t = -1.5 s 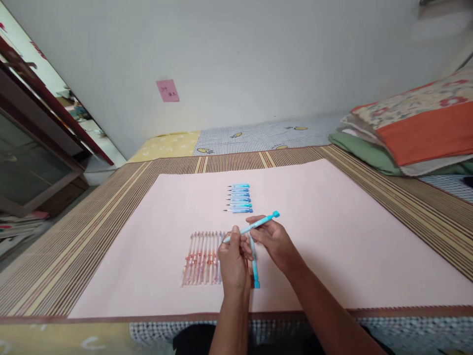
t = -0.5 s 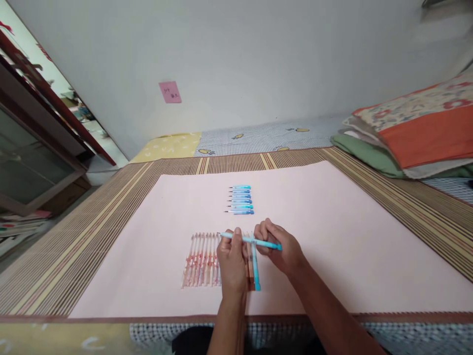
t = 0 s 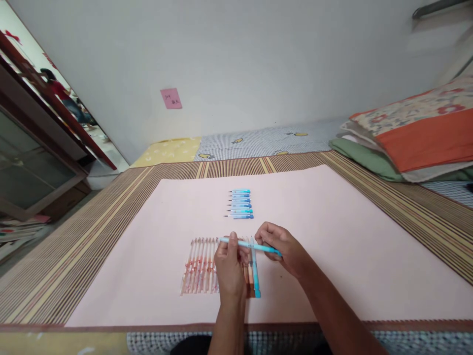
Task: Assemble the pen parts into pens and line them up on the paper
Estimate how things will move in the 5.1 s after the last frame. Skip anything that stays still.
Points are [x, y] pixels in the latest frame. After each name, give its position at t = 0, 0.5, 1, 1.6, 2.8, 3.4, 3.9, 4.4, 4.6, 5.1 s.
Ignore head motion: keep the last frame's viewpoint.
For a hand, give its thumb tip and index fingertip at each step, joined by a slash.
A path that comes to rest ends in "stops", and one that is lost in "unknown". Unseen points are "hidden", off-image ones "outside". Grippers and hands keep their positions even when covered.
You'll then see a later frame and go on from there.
light blue pen body with white inner tube: [242, 244] [239, 241] [238, 242] [237, 243] [236, 239] [236, 241] [246, 234] [258, 240] [262, 242] [265, 249]
blue pen top with turquoise end: [270, 250] [262, 244] [258, 246] [253, 248] [260, 242] [259, 246] [272, 227] [268, 218] [269, 218] [272, 218]
left hand: [236, 233]/[241, 247] [233, 230]/[238, 242] [238, 233]/[239, 246] [247, 241]/[252, 245] [217, 231]/[217, 239] [219, 232]/[218, 245] [232, 233]/[231, 234] [260, 246]/[256, 249] [265, 247]/[263, 254] [270, 245]/[269, 252]
right hand: [259, 230]/[260, 241] [261, 231]/[257, 240] [246, 246]/[251, 250] [255, 247]/[265, 262] [269, 247]/[264, 244] [266, 250]/[265, 246] [269, 227]/[268, 227] [259, 229]/[264, 236] [261, 230]/[262, 236] [262, 232]/[266, 237]

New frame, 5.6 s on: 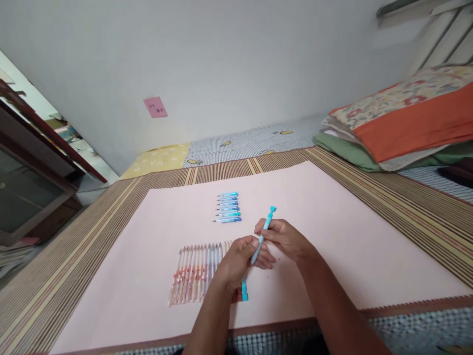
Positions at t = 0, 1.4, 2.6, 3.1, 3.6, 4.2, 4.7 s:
light blue pen body with white inner tube: [258, 249] [258, 243] [219, 233] [212, 237] [212, 239] [214, 239] [220, 235]
blue pen top with turquoise end: [270, 217] [270, 214] [229, 238] [224, 237] [222, 236] [223, 235] [234, 243]
left hand: [263, 237]/[267, 249] [258, 243]/[261, 248] [228, 231]/[227, 243] [218, 230]/[220, 234] [217, 228]/[220, 233] [219, 229]/[221, 234] [229, 229]/[232, 234]
right hand: [260, 231]/[256, 233] [266, 216]/[263, 214] [230, 250]/[233, 254] [258, 236]/[258, 234] [259, 236]/[257, 238] [248, 232]/[246, 230] [244, 233]/[243, 231]

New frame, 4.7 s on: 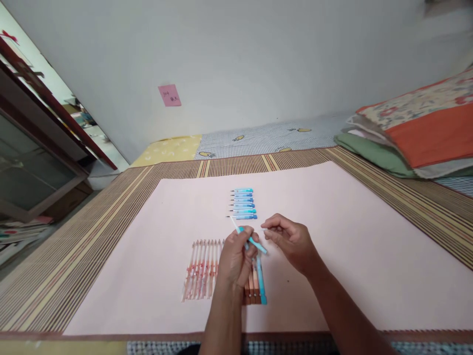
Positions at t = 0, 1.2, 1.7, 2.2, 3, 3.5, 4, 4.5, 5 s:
light blue pen body with white inner tube: [239, 232] [237, 237] [244, 237] [228, 231] [227, 233] [232, 234] [234, 236] [237, 235] [240, 234]
blue pen top with turquoise end: [254, 242] [254, 242] [260, 243] [243, 232] [241, 230] [246, 230] [246, 229] [249, 230] [254, 241]
left hand: [250, 226]/[251, 232] [255, 228]/[252, 234] [259, 226]/[261, 235] [240, 225]/[237, 221] [237, 224]/[234, 221] [239, 225]/[239, 220] [239, 227]/[239, 222] [241, 226]/[240, 220] [254, 227]/[252, 222]
right hand: [266, 231]/[264, 229] [266, 230]/[264, 228] [266, 227]/[264, 226] [277, 232]/[273, 233] [263, 229]/[260, 228] [262, 229]/[255, 230] [261, 234]/[251, 226] [261, 233]/[252, 226] [254, 238]/[258, 250]

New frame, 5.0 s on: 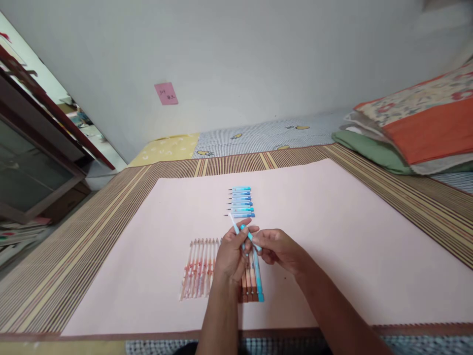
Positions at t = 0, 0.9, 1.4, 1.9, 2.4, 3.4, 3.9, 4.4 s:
light blue pen body with white inner tube: [237, 232] [265, 247] [265, 246] [263, 244] [264, 238] [264, 236] [267, 246] [267, 245]
blue pen top with turquoise end: [251, 239] [272, 214] [269, 216] [266, 212] stops
left hand: [251, 225]/[249, 220] [270, 235]/[278, 247] [269, 231]/[273, 242] [269, 234]/[272, 236] [274, 235]/[258, 215] [274, 235]/[253, 210] [276, 238]/[258, 213] [276, 239]/[260, 214]
right hand: [252, 236]/[256, 248] [271, 216]/[268, 221] [267, 226]/[264, 229] [265, 228]/[253, 227] [262, 227]/[267, 227] [261, 227]/[262, 232] [268, 225]/[262, 231] [266, 224]/[263, 231]

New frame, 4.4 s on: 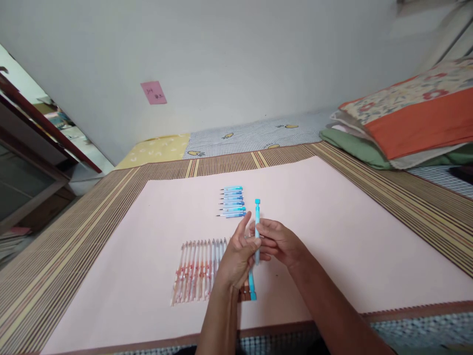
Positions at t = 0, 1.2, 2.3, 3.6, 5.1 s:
light blue pen body with white inner tube: [257, 245] [259, 245] [266, 255] [259, 246] [251, 257]
blue pen top with turquoise end: [257, 212] [261, 215] [266, 222] [284, 277] [256, 286]
left hand: [265, 239]/[251, 213] [269, 240]/[250, 214] [273, 244]/[275, 245] [247, 229]/[247, 232] [204, 224]/[206, 221]
right hand: [256, 224]/[254, 231] [259, 219]/[253, 226] [269, 209]/[263, 209] [264, 260]/[273, 266] [272, 231]/[269, 231]

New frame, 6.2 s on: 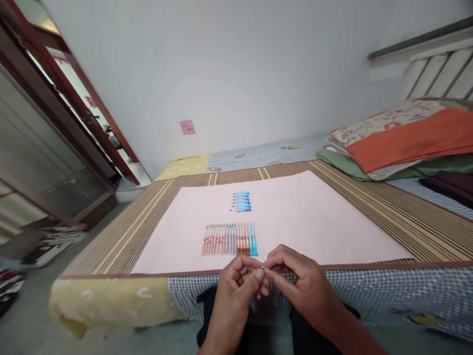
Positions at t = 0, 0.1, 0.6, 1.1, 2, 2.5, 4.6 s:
left hand: [265, 267]/[264, 269] [266, 283]/[263, 287] [264, 311]/[257, 312] [267, 320]/[265, 321] [267, 334]/[265, 333] [271, 340]/[270, 342] [239, 299]/[243, 309]
right hand: [267, 268]/[266, 274] [267, 283]/[266, 291] [274, 312]/[270, 315] [273, 324]/[268, 329] [276, 332]/[256, 335] [279, 336]/[279, 354] [368, 305]/[373, 311]

